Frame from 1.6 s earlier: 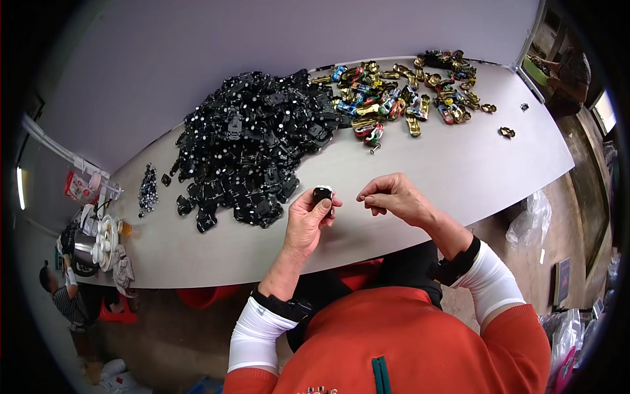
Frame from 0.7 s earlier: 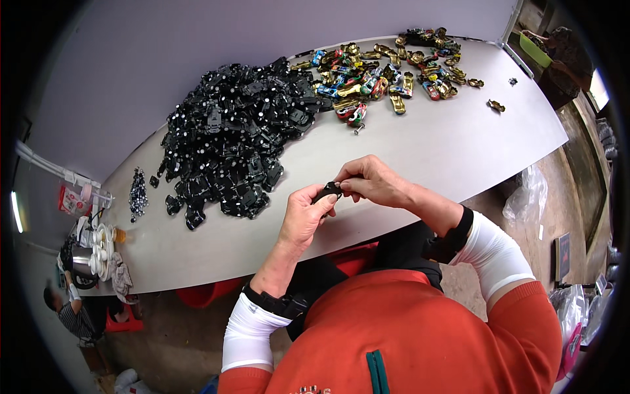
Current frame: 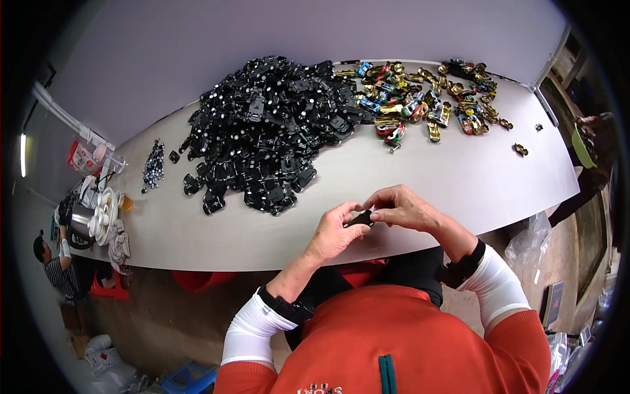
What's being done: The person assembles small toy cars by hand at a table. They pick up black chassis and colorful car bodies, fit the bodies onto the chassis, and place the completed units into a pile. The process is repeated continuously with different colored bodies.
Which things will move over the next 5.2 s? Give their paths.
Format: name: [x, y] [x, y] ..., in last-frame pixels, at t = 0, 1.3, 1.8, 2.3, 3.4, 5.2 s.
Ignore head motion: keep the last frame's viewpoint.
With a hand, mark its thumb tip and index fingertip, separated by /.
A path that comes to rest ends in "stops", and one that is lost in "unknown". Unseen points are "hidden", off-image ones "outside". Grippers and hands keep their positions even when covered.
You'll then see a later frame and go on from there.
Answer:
black toy car chassis: hidden hidden hidden [371, 205] [340, 213] [330, 211]
red and white car body: hidden [397, 135] [383, 149] [383, 149] [374, 176] [382, 183]
left hand: [370, 226]/[368, 207] [292, 175]/[278, 173] [296, 167]/[287, 155] [368, 218]/[366, 210] [328, 204]/[347, 195] [326, 213]/[332, 195]
right hand: [372, 215]/[366, 212] [399, 135]/[406, 136] [414, 137]/[414, 133] [374, 189]/[371, 190] [381, 172]/[378, 167] [394, 185]/[393, 168]

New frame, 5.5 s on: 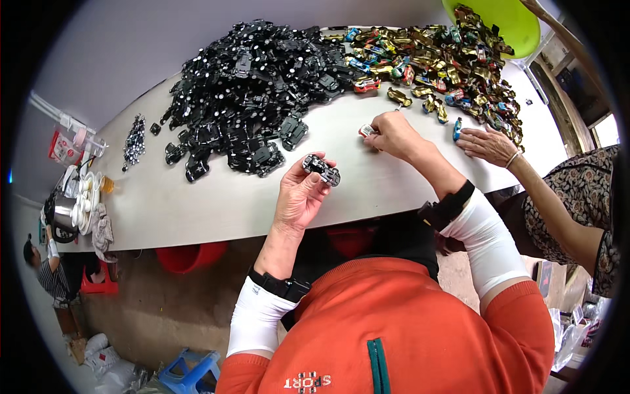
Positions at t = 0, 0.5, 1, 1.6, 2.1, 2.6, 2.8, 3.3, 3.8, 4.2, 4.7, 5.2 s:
black toy car chassis: [321, 169] [322, 168] [330, 170] [335, 170] [346, 171] [359, 168] [361, 171] [335, 166] [336, 170] [341, 162] [334, 173] [347, 179]
red and white car body: [369, 133] [352, 161] [352, 165] [347, 162] [351, 169] [365, 166] [367, 175] [340, 161] [338, 166] [341, 158] [338, 165] [350, 173]
left hand: [318, 172]/[320, 152] [323, 174]/[321, 150] [331, 177]/[327, 151] [338, 177]/[336, 150] [351, 180]/[350, 155] [365, 175]/[364, 154] [363, 168]/[362, 151] [332, 162]/[330, 159] [332, 164]/[331, 162] [341, 157]/[336, 156] [339, 167]/[343, 164] [350, 181]/[358, 174]
right hand: [369, 140]/[379, 142] [354, 169]/[354, 161] [355, 173]/[354, 163] [353, 175]/[351, 159] [359, 178]/[350, 158] [368, 178]/[362, 146] [366, 171]/[367, 163] [367, 167]/[375, 151] [363, 168]/[353, 168] [361, 161]/[357, 162] [371, 164]/[361, 165] [364, 177]/[358, 177]

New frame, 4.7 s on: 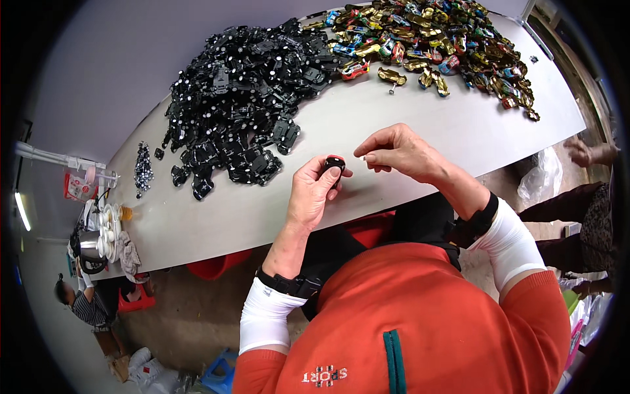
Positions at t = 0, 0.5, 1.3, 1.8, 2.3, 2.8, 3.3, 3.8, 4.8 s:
black toy car chassis: [332, 171] [347, 175] [361, 206] hidden hidden hidden hidden hidden hidden
red and white car body: [335, 163] [349, 168] hidden hidden hidden hidden hidden hidden hidden
green and red car body: [392, 76] [392, 76] [392, 76] [393, 75] [373, 124] [368, 101] [368, 101] [368, 101] [360, 102]
black toy car chassis: hidden hidden hidden hidden hidden [308, 132] [333, 151] [321, 166] [314, 152]
left hand: [336, 164]/[340, 160] [351, 177]/[358, 168] [365, 215]/[372, 214] [366, 248]/[364, 233] [283, 136]/[275, 130] [302, 131]/[302, 129] [338, 170]/[329, 146] [305, 167]/[313, 159] [310, 158]/[309, 138]
right hand: [368, 157]/[359, 158] [364, 170]/[358, 171] [380, 169]/[375, 170] [394, 83]/[397, 80] [374, 118]/[380, 119] [352, 121]/[352, 125] [338, 152]/[349, 161] [337, 163]/[336, 161] [369, 111]/[368, 101]

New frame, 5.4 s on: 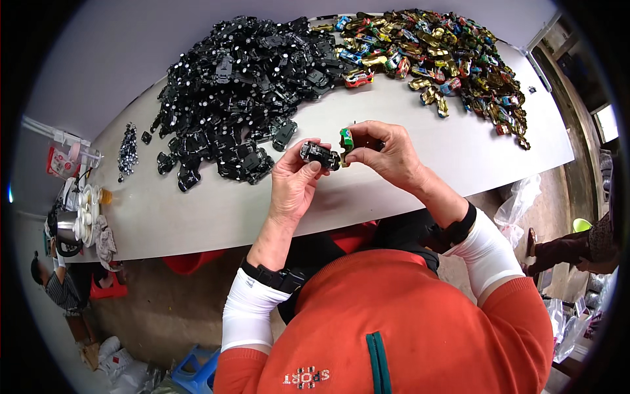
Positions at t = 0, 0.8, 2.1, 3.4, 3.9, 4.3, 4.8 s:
green and red car body: [346, 144] [323, 154] [335, 148] [341, 153] [358, 168] [358, 170] [365, 182]
black toy car chassis: [320, 156] [326, 161] [325, 156] [332, 165] [343, 174] [343, 174] [346, 183]
left hand: [319, 162]/[316, 139] [332, 167]/[328, 144] [321, 149]/[323, 150] [340, 159]/[340, 148] [349, 180]/[355, 170] [351, 177]/[357, 168] [351, 194]/[359, 185]
right hand: [348, 156]/[345, 138] [341, 171]/[329, 143] [375, 150]/[371, 161] [370, 165]/[361, 165] [365, 172]/[360, 173] [364, 172]/[360, 173] [380, 147]/[371, 138]

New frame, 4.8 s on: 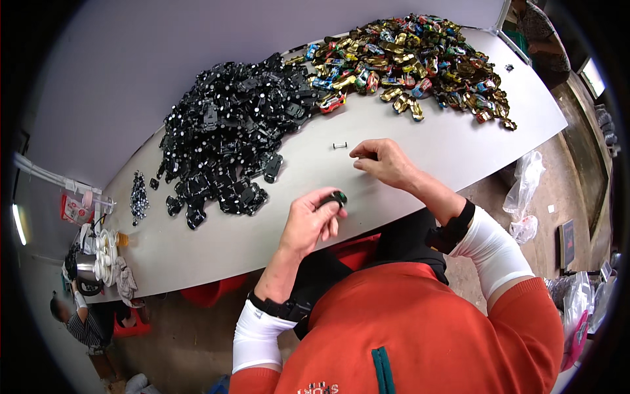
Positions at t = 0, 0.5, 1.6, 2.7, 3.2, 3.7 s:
green and red car body: [338, 198] [339, 247] [335, 222] hidden hidden hidden
black toy car chassis: [332, 202] [336, 248] [331, 227] hidden hidden hidden
black toy car chassis: [272, 167] [272, 167] [272, 167] [272, 167] [272, 167] [283, 158]
left hand: [337, 211]/[344, 202] [343, 249]/[342, 248] [334, 228]/[339, 222] [342, 276]/[341, 257] [274, 182]/[265, 168] [287, 169]/[277, 160]
right hand: [360, 163]/[351, 156] [354, 150]/[353, 148] [356, 213]/[346, 214] [482, 320]/[453, 263] outside [348, 88]/[343, 79]

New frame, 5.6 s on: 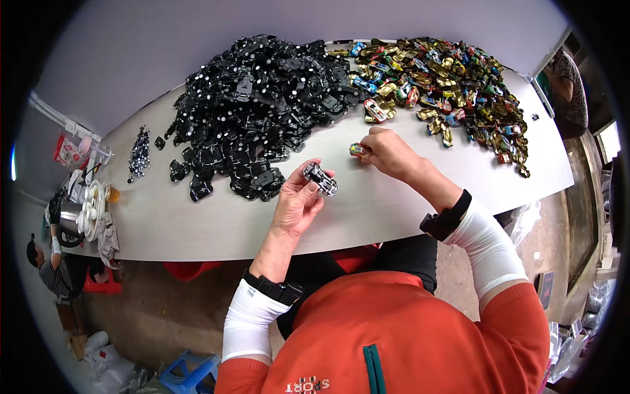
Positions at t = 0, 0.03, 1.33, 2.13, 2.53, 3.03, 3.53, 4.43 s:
black toy car chassis: [320, 179] [319, 179] [327, 182] [320, 184] [315, 182] [324, 187] [326, 196] [338, 203]
yellow and red car body: [359, 151] [357, 148] [328, 175] [323, 178] [321, 177] [329, 184] [326, 192] [341, 195]
left hand: [315, 183]/[317, 160] [314, 182]/[316, 159] [331, 186]/[326, 161] [317, 175]/[317, 170] [312, 173]/[314, 172] [323, 177]/[324, 177] [324, 183]/[331, 185] [342, 200]/[347, 201]
right hand: [365, 159]/[362, 147] [361, 160]/[359, 149] [341, 187]/[326, 159] [350, 172]/[348, 166] [348, 188]/[338, 192] [349, 193]/[347, 196] [358, 191]/[356, 197] [357, 189]/[351, 195]

